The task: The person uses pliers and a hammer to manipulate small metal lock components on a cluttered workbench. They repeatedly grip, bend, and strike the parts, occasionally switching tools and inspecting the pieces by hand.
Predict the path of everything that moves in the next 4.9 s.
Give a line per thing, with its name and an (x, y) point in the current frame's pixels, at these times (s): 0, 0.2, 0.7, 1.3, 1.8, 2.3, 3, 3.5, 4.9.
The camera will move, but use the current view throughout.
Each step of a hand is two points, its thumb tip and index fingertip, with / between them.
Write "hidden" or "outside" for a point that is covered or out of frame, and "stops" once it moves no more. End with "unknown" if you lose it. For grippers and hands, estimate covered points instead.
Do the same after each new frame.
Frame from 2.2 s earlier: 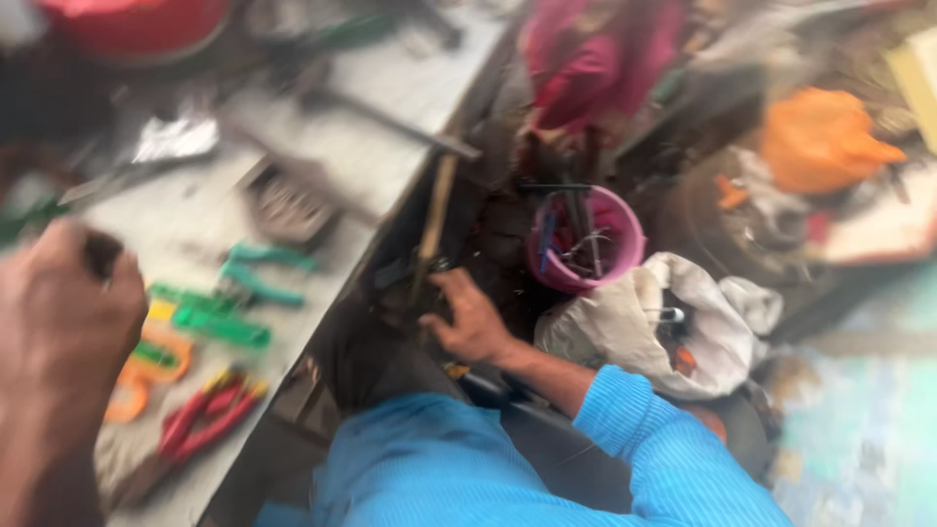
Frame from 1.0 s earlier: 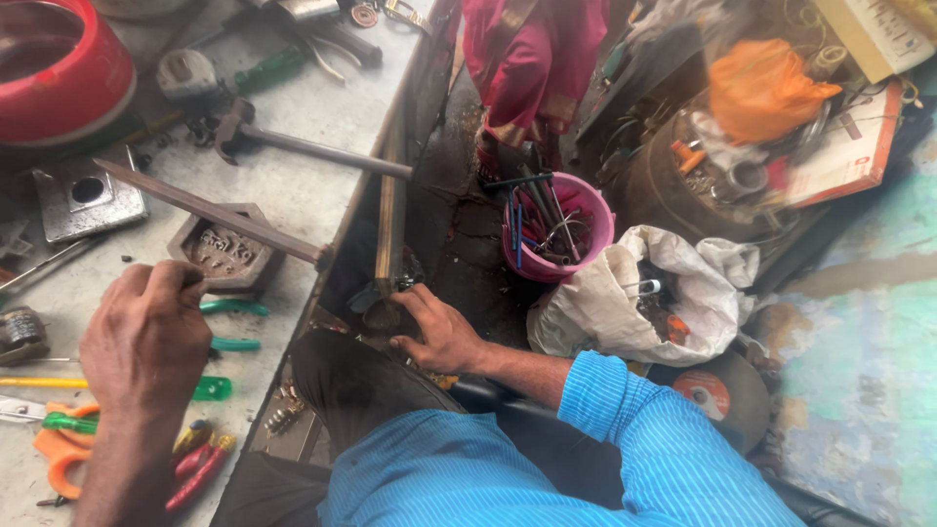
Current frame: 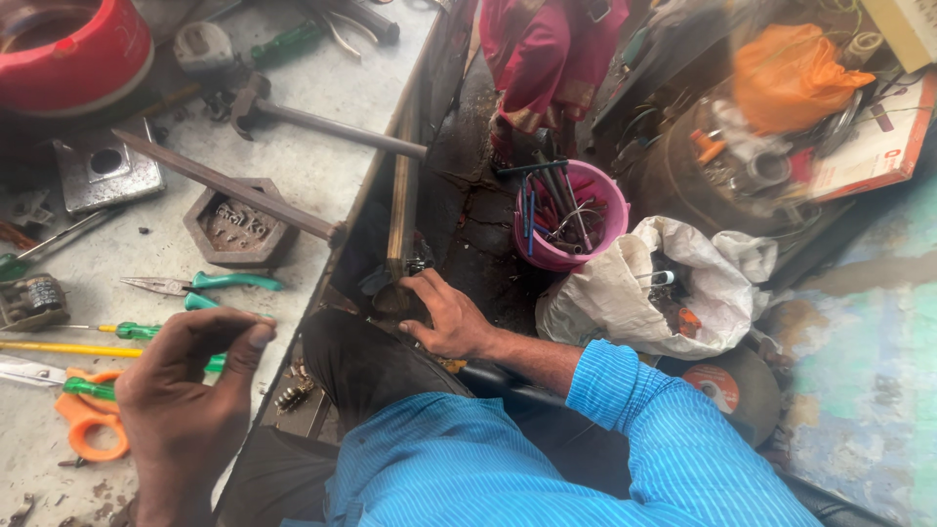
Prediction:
small square metal clip: (271, 325) (278, 339) (274, 354) (284, 351) (292, 350) (266, 344) (218, 322) (180, 305) hidden
left hand: (264, 332)/(249, 322) (270, 347)/(252, 337) (265, 356)/(244, 351) (272, 360)/(246, 335) (301, 358)/(280, 336) (262, 354)/(267, 334) (202, 329)/(203, 317) (195, 308)/(169, 301) (165, 513)/outside
right hand: (405, 331)/(403, 281) (406, 332)/(405, 285) (404, 334)/(402, 285) (403, 330)/(401, 284) (406, 330)/(406, 283) (411, 327)/(409, 283) (412, 327)/(407, 284) (415, 323)/(412, 280) (221, 249)/(215, 248)

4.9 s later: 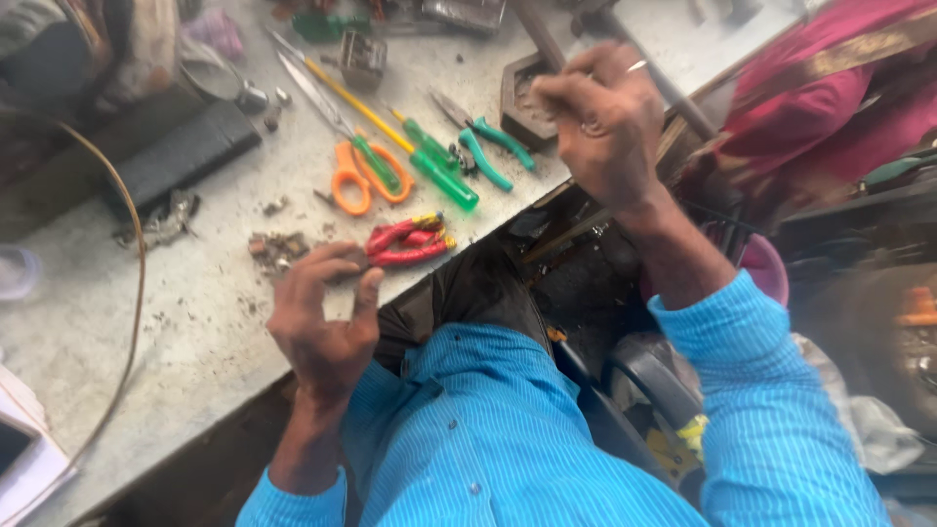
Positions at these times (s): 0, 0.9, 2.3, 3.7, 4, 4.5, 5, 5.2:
small square metal clip: hidden (430, 260) hidden hidden hidden (395, 227) (422, 230) (438, 210)
thin brass lock part: hidden hidden hidden (302, 217) (358, 225) (389, 218) (417, 225) (434, 201)
left hand: (375, 267)/(352, 265) (406, 284)/(386, 261) (163, 254)/(144, 237) (289, 222)/(282, 206) (341, 234)/(345, 216) (386, 238)/(382, 221) (412, 235)/(404, 219) (426, 219)/(420, 202)
right hand: (538, 92)/(535, 88) (443, 258)/(434, 251) (445, 244)/(448, 216) (414, 244)/(421, 206) (373, 248)/(370, 200) (395, 246)/(390, 209) (428, 233)/(416, 211) (440, 222)/(435, 189)

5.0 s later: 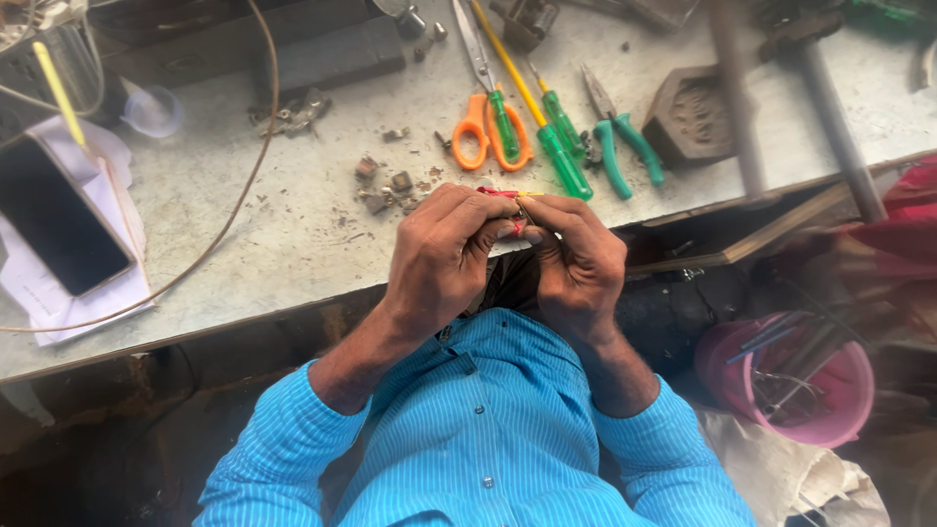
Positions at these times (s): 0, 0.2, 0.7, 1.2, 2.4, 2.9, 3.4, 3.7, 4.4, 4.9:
long steel punch: (736, 95) (736, 95) (736, 95) (736, 95) (736, 95) (736, 95) (736, 95) (736, 95) (815, 103) (764, 62)
small square metal clip: (523, 220) (546, 205) (701, 114) (700, 114) (715, 126) (710, 125) (710, 125) (710, 125) hidden hidden
thin brass lock part: (520, 212) (545, 194) (702, 105) (697, 106) (712, 117) (706, 114) (706, 114) (706, 114) hidden hidden
left hand: (513, 221)/(511, 203) (531, 210)/(533, 191) (694, 115)/(694, 105) (679, 117)/(688, 114) (702, 119)/(704, 111) (706, 90)/(709, 89) (543, 89)/(549, 75) (584, 135)/(590, 120) (826, 73)/(849, 63) (878, 27)/(866, 20)
right hand: (527, 224)/(525, 198) (542, 217)/(552, 183) (722, 165)/(782, 118) (762, 164)/(827, 118) (783, 168)/(848, 135) (788, 165)/(848, 135) (871, 158)/(904, 138) (822, 165)/(839, 144) (847, 148)/outside (925, 142)/outside

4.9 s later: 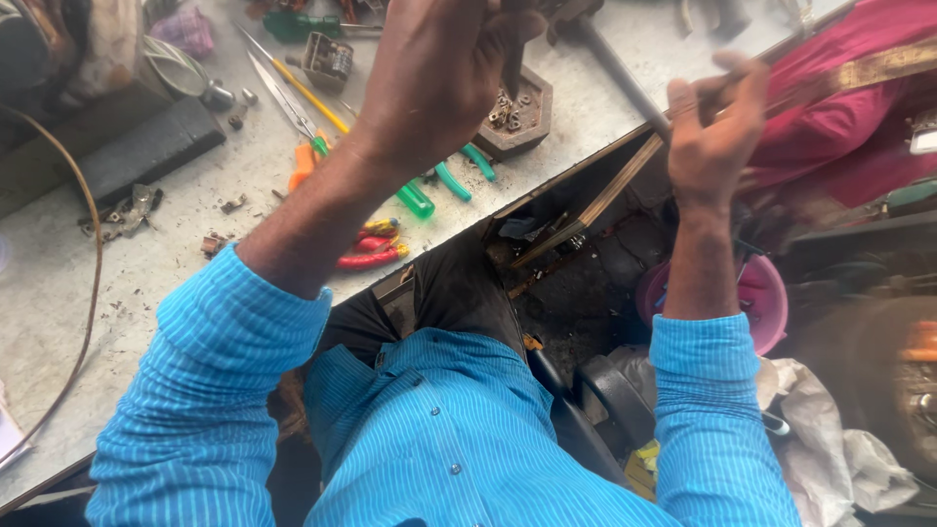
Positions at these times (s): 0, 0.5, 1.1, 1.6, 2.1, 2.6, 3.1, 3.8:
claw hammer: (618, 73) (617, 69) (615, 71) (616, 69) (616, 70) (613, 61) (609, 56) (616, 42)
long steel punch: (514, 51) (506, 52) (522, 24) (511, 16) (500, 7) outside outside outside
left hand: (529, 16)/(519, 13) (522, 34)/(528, 14) (532, 44)/(533, 27) (541, 50)/(557, 9) (541, 49)/(555, 7) (510, 65)/outside (505, 35)/outside (506, 15)/outside
right hand: (675, 79)/(714, 56) (660, 90)/(699, 67) (656, 96)/(694, 74) (659, 95)/(695, 73) (657, 91)/(696, 66) (650, 87)/(696, 57) (618, 85)/(651, 55) (635, 71)/(651, 69)

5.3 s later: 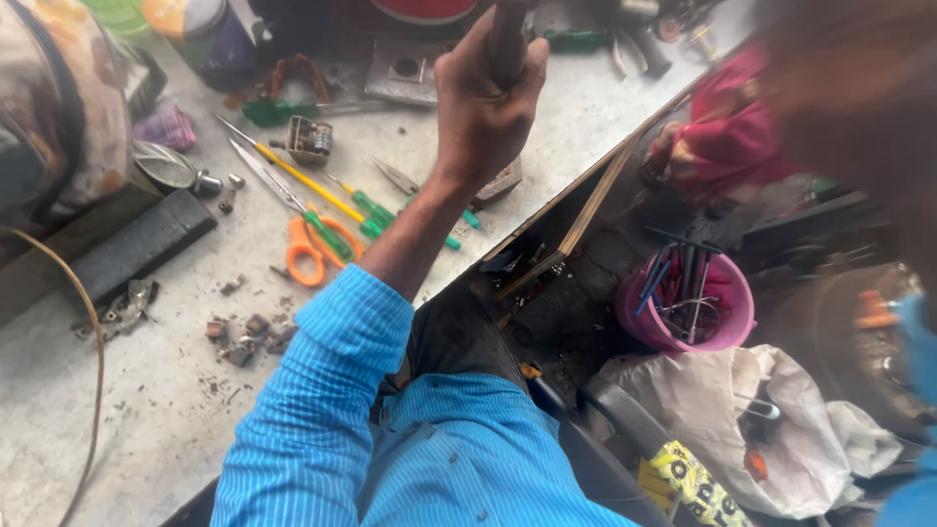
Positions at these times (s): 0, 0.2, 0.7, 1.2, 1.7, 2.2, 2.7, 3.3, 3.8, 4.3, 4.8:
long steel punch: (507, 47) (488, 39) (507, 41) (518, 44) (533, 43) (537, 45) (531, 46) (537, 42) (551, 48) stops
left hand: (536, 45)/(530, 45) (527, 34)/(520, 27) (533, 42)/outside (542, 45)/(539, 25) (553, 52)/(555, 31) (550, 56)/(551, 26) (550, 52)/(556, 34) (552, 47)/(558, 9) (558, 58)/(575, 37) (558, 57)/(578, 26) (560, 63)/(579, 34)
right hand: (784, 57)/(777, 64) (812, 34)/(803, 43) (756, 49)/(750, 52) (754, 30)/(750, 27) (765, 35)/(764, 29) (758, 58)/(756, 48) (829, 18)/(831, 0) (797, 41)/(800, 21) (808, 63)/(811, 41) (826, 73)/(833, 45) (853, 44)/(866, 11)

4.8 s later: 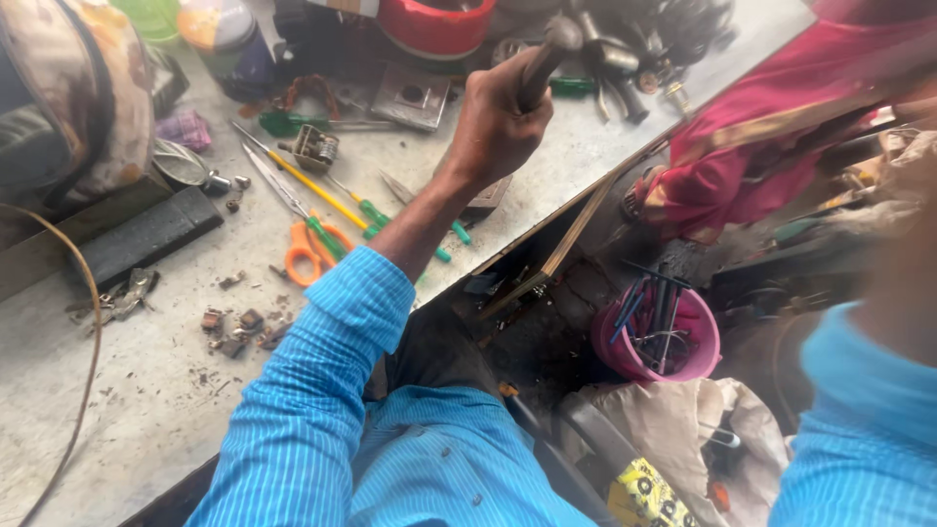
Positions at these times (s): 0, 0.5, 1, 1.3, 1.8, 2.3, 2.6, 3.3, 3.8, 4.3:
claw hammer: hidden (635, 144) (554, 272) (548, 283) (546, 285) (567, 268) (680, 175) hidden hidden (654, 79)
long steel punch: (536, 81) (521, 91) (517, 95) (540, 98) (539, 112) (531, 88) (538, 94) (544, 88) (542, 88) (554, 82)
left hand: (538, 93)/(555, 71) (545, 98)/(528, 109) (552, 99)/(528, 114) (559, 95)/(555, 95) (561, 93)/(557, 102) (566, 110)/(547, 96) (590, 97)/(546, 113) (557, 95)/(533, 108) (545, 102)/(535, 97) (551, 106)/(541, 107)
right hand: (764, 91)/(772, 67) (649, 196)/(637, 218) (569, 282)/(552, 300) (553, 296)/(544, 318) (546, 294)/(537, 316) (570, 279)/(565, 297) (660, 208)/(638, 203) (758, 80)/(757, 73) (692, 122)/(694, 120) (675, 120)/(674, 130)

